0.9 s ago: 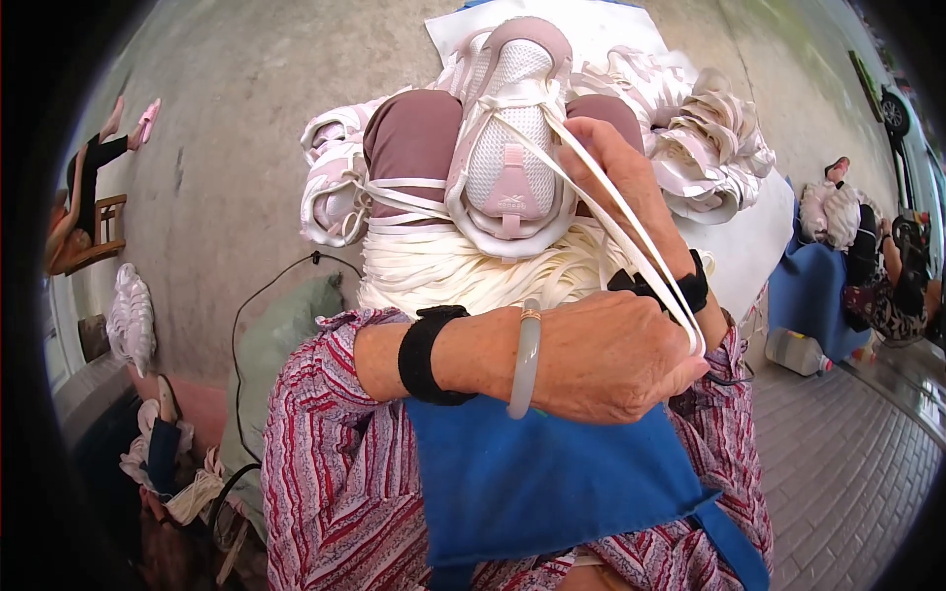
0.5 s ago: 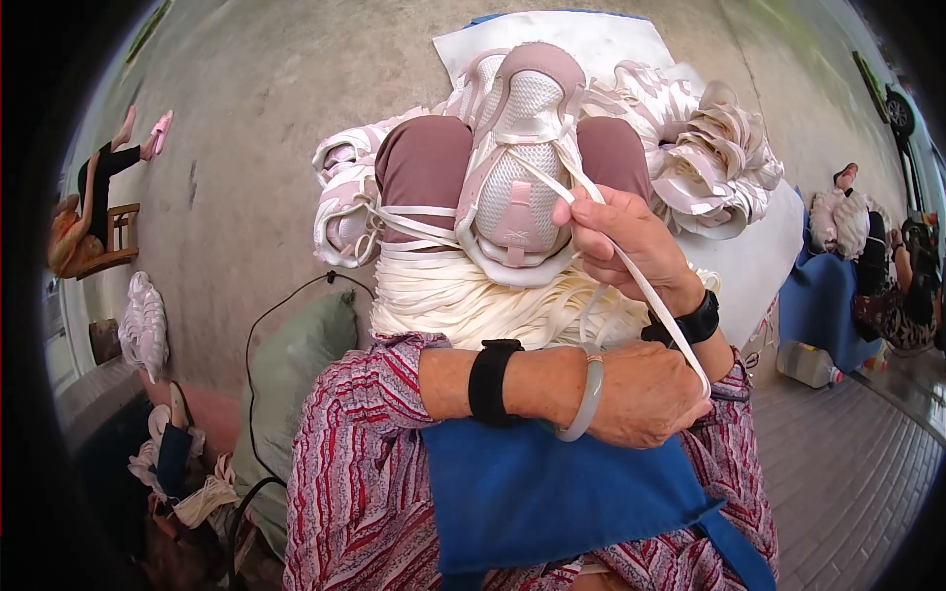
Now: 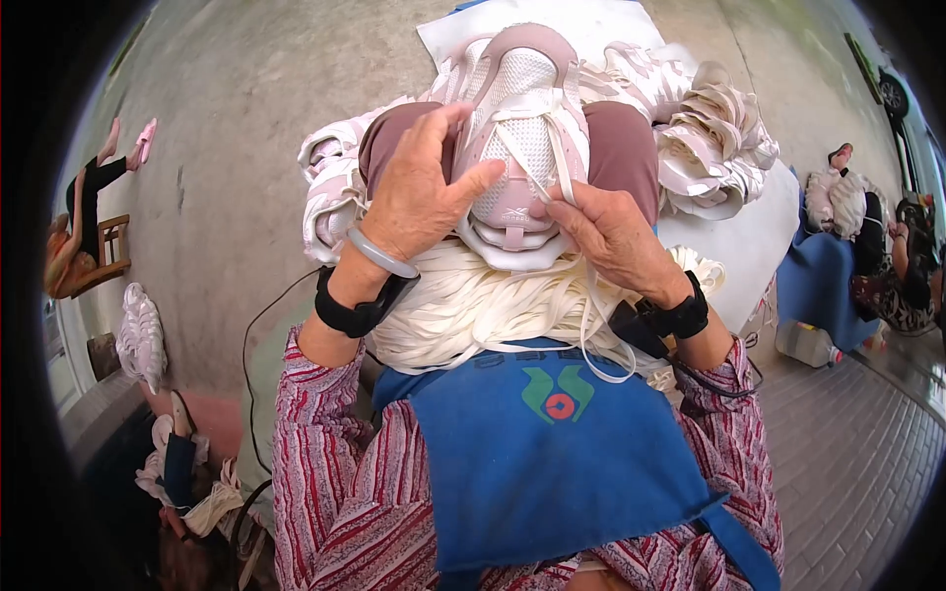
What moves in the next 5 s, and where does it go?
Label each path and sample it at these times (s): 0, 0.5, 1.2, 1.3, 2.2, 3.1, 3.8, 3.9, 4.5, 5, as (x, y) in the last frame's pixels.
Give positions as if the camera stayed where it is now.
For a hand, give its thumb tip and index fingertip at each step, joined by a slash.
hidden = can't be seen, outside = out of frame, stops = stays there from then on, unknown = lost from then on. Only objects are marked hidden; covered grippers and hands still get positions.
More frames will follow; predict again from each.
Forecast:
flat white shoelace: (553, 189) (555, 181) (490, 237) (480, 234) (505, 180) (500, 187) (422, 136) (401, 127) (373, 81) (336, 139)
left hand: (482, 151)/(464, 114) (510, 93)/(463, 51) (470, 78)/(457, 112) (476, 137)/(474, 196) (528, 199)/(523, 217) (511, 210)/(505, 219) (344, 155)/(392, 187) (297, 139)/(345, 166) (188, 98)/(184, 115) (181, 198)/(217, 276)
right hand: (549, 208)/(540, 212) (554, 187)/(534, 221) (477, 309)/(498, 318) (472, 308)/(492, 313) (543, 117)/(550, 112) (559, 165)/(553, 126) (544, 199)/(563, 155) (568, 187)/(578, 157) (580, 220)/(559, 219) (587, 232)/(573, 231)

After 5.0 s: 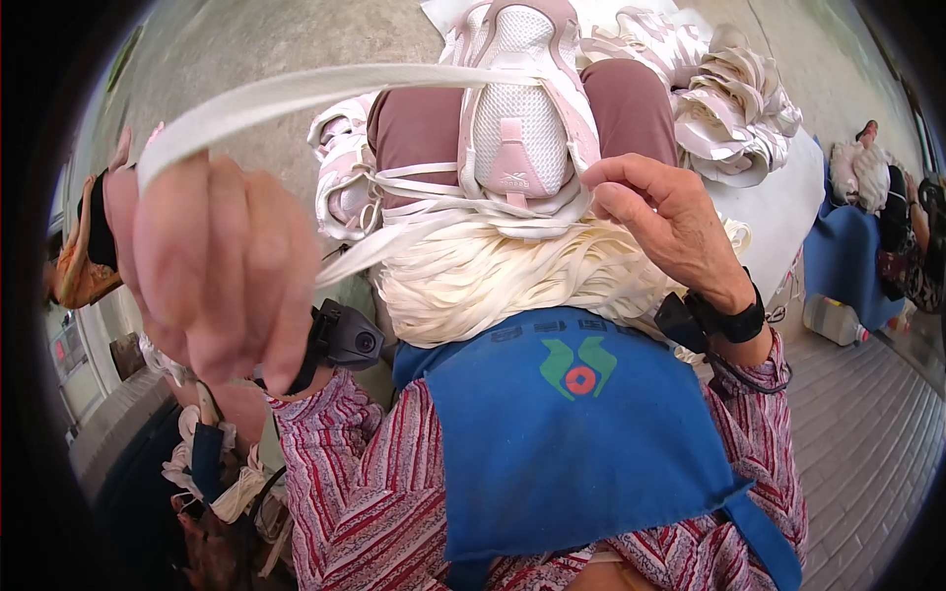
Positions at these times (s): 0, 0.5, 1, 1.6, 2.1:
pink and white shoe upper: (520, 115) (520, 110) (530, 99) (528, 107) (538, 82)
flat white shoelace: (318, 86) (568, 163) (565, 129) (557, 133) (489, 165)
left hand: (164, 162)/(196, 234) (652, 420)/(618, 398) (522, 176)/(486, 172) (480, 140)/(464, 152) (489, 120)/(528, 133)
right hand: (610, 190)/(596, 190) (581, 158)/(539, 139) (566, 150)/(551, 143) (572, 146)/(538, 163) (490, 211)/(488, 237)

